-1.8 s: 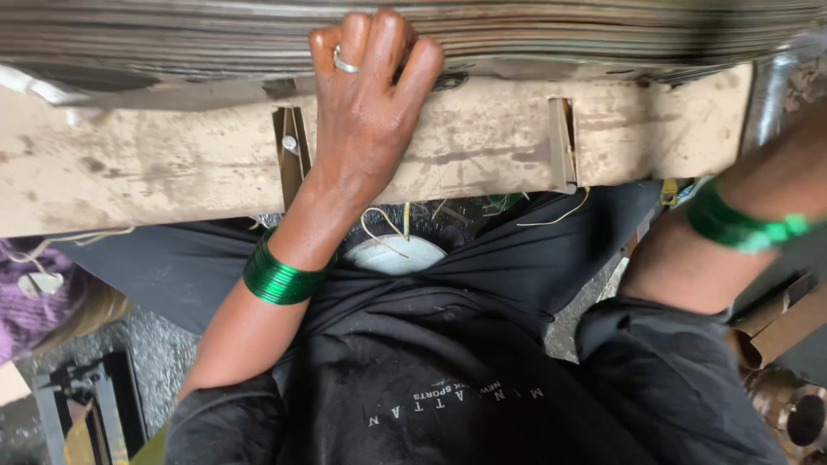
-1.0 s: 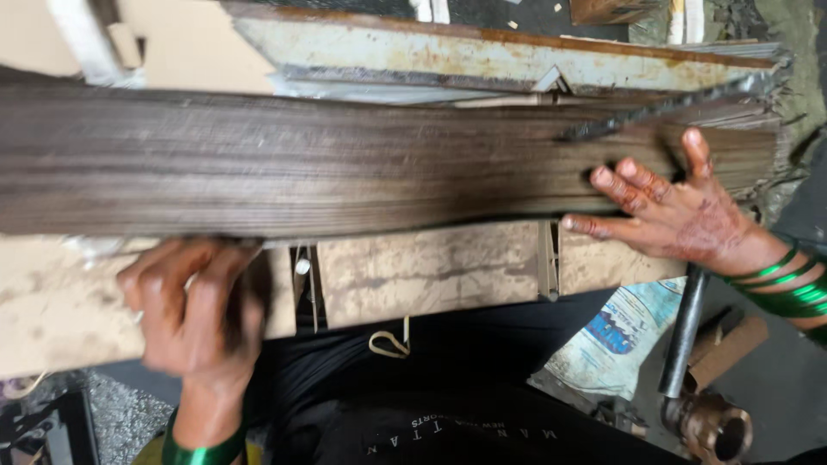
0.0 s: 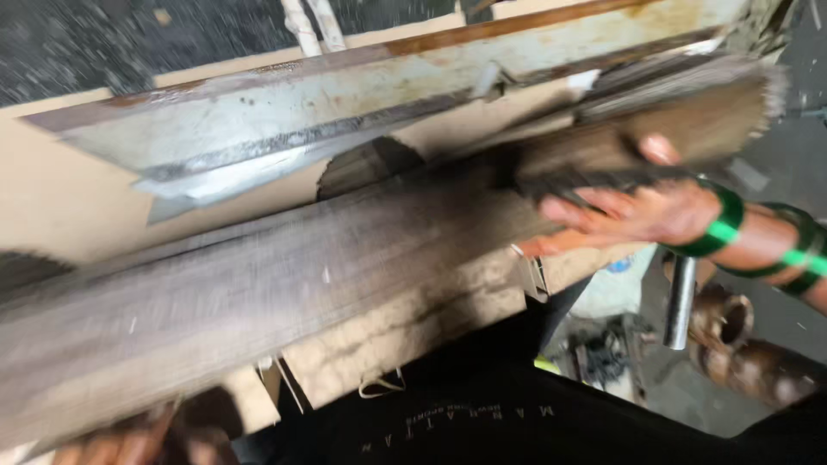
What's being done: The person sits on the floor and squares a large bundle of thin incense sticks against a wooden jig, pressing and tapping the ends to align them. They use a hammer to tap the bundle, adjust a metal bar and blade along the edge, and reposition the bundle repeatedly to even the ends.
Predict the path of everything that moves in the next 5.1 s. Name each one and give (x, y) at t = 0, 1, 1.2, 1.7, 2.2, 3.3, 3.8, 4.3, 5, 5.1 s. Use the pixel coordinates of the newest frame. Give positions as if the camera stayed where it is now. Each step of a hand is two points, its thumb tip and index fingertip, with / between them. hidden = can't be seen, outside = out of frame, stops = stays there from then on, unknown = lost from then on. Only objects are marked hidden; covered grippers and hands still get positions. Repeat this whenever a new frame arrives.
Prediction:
steel hammer: (681, 294) (681, 294) (681, 294) (681, 294) (681, 294) (725, 248) (708, 268) (720, 284) (688, 288) (611, 248)
left hand: (193, 393)/(176, 364) (159, 381)/(127, 371) (128, 341)/(87, 323) (124, 384)/(126, 371) (148, 361)/(155, 366) (548, 224)/(563, 214) (554, 208)/(552, 227) (555, 211)/(551, 233) (553, 215)/(549, 238) (555, 219)/(553, 233)
right hand: (557, 210)/(529, 230) (560, 172)/(511, 225) (547, 168)/(472, 220) (666, 217)/(812, 150) (619, 168)/(649, 146) (702, 243)/(683, 204) (661, 303)/(700, 254) (668, 316)/(692, 291) (661, 312)/(665, 283) (615, 314)/(639, 284)

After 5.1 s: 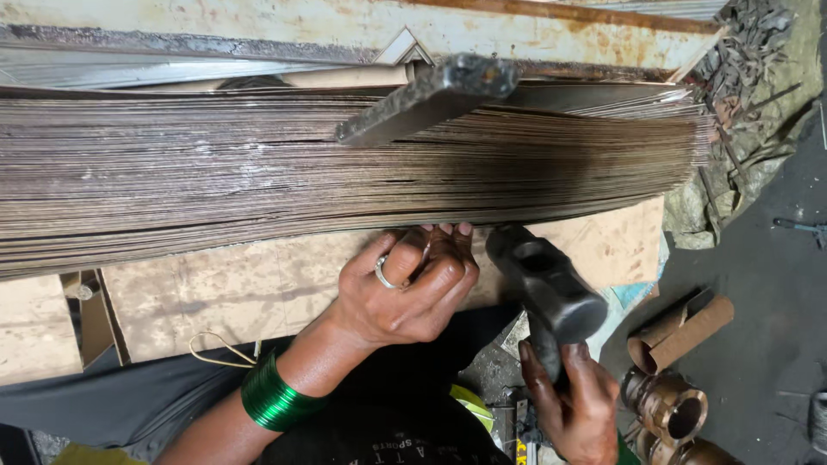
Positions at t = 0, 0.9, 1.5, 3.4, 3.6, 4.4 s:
steel hammer: (545, 297) (626, 349) (483, 324) hidden hidden (596, 308)
small stack of rusty notched metal strips: (336, 28) (336, 28) (336, 28) (336, 28) (336, 28) outside
left hand: (454, 234)/(451, 251) (455, 223)/(451, 250) (435, 228)/(449, 233) outside outside (148, 23)/outside
right hand: (536, 369)/(565, 342) (559, 381)/(593, 349) (483, 375)/(515, 342) unknown

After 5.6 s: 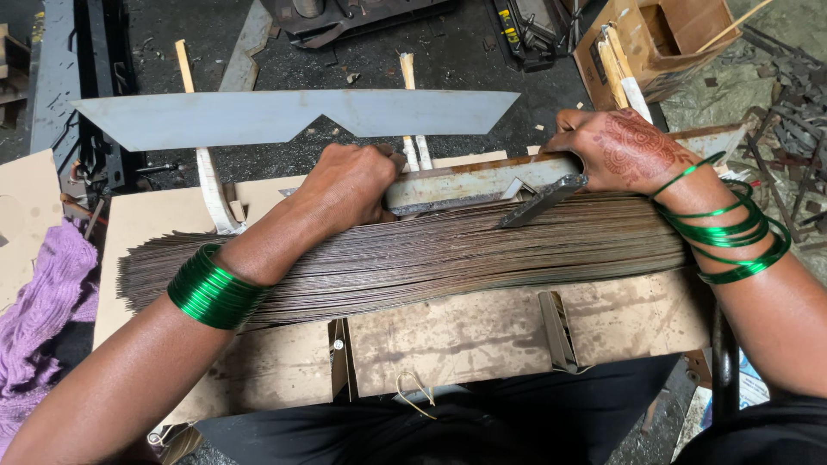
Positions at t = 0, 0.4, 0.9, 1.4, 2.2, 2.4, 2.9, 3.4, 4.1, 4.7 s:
small stack of rusty notched metal strips: (485, 183) (455, 175) (451, 151) (548, 189) (424, 367) (434, 362) (435, 364) (434, 356) (437, 342) (437, 342)
single thin notched metal strip: hidden hidden hidden hidden hidden hidden hidden (443, 383) (462, 389) (454, 371)
left hand: (390, 216)/(393, 177) (385, 199)/(381, 165) (405, 158)/(400, 110) unknown
right hand: (578, 177)/(549, 151) (569, 171)/(536, 139) (545, 173)/(527, 129) (680, 252)/(730, 176) (472, 393)/(475, 331) (456, 392)/(467, 335) (458, 385)/(468, 341) (471, 376)/(477, 371) (606, 385)/(583, 357) (647, 387)/(622, 349)

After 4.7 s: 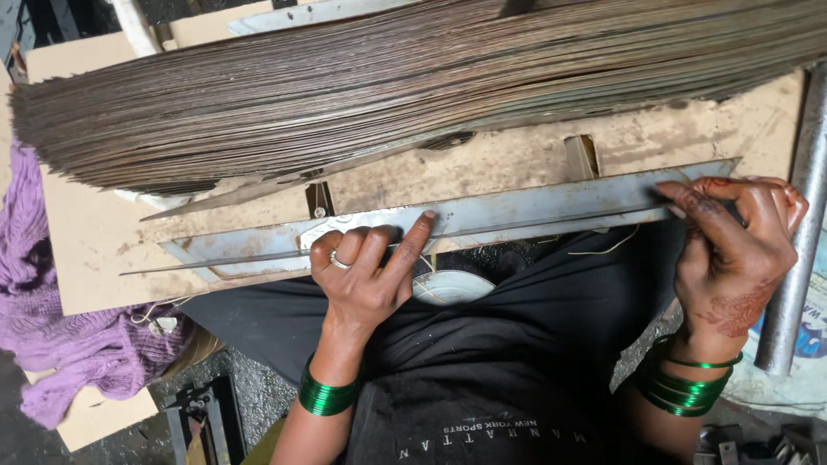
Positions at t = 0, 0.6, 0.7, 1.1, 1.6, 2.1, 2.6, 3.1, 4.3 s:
single thin notched metal strip: (459, 234) (492, 229) (517, 227) (463, 204) (385, 167) (390, 205) (387, 171) (379, 179) (414, 145)
left hand: (407, 236)/(428, 211) (440, 241)/(451, 220) (452, 231)/(462, 214) (377, 219)/(382, 196) (112, 195)/(78, 195) (127, 245)/(100, 247) (100, 205)/(69, 196) (100, 191)/(73, 194) (174, 190)/(128, 179)
right hand: (694, 240)/(668, 195) (597, 238)/(602, 195) (564, 226)/(565, 193) (566, 200)/(570, 196) (539, 192)/(542, 184) (555, 201)/(554, 190) (539, 194)/(539, 185) (530, 192)/(530, 186) (533, 226)/(538, 213)

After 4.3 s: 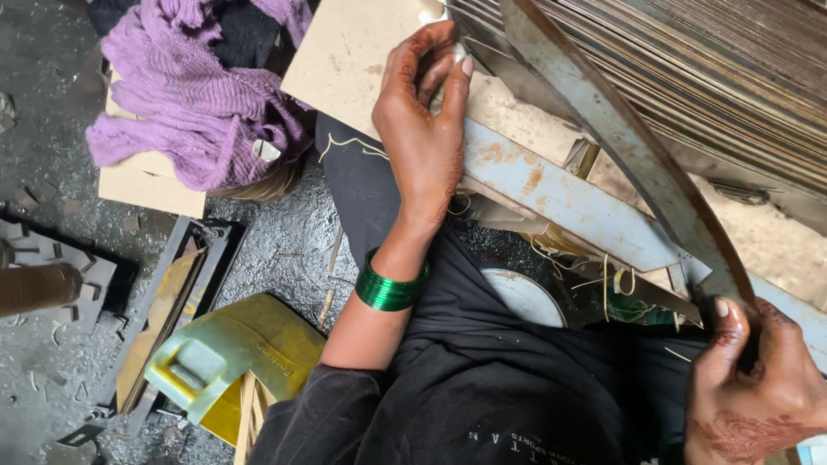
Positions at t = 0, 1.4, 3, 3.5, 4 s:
dark-handled metal blade: hidden hidden hidden (602, 174) (654, 138)
single thin notched metal strip: (659, 181) (649, 200) (654, 207) (595, 145) (548, 96)
left hand: (465, 65)/(442, 24) (476, 81)/(498, 34) (434, 115)/(440, 101) unknown
right hand: (731, 333)/(743, 325) (733, 334)/(745, 326) (717, 277)/(729, 275) (554, 144)/(568, 138) (594, 122)/(622, 115)

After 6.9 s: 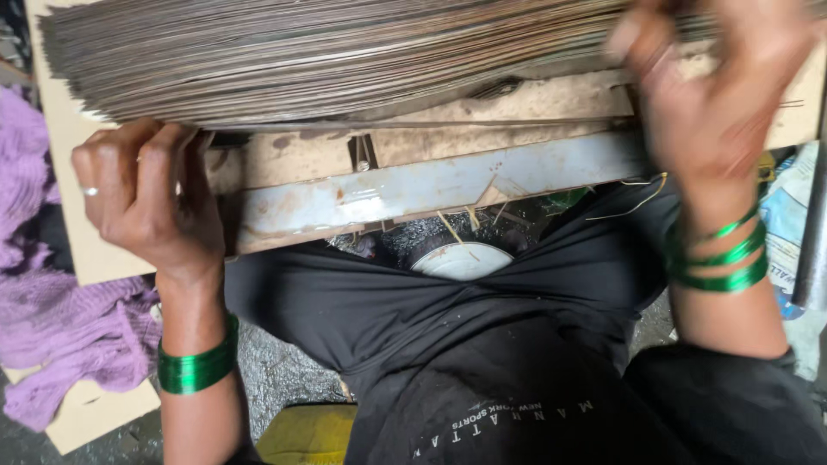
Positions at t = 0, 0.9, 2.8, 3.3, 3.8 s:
dark-handled metal blade: hidden hidden hidden (667, 125) (635, 139)
single thin notched metal strip: (465, 124) (429, 117) (500, 83) (503, 89) (491, 89)
left hand: (192, 151)/(186, 141) (198, 165)/(202, 168) (470, 79)/(468, 73) (476, 83)/(471, 70) (461, 95)/(456, 108)

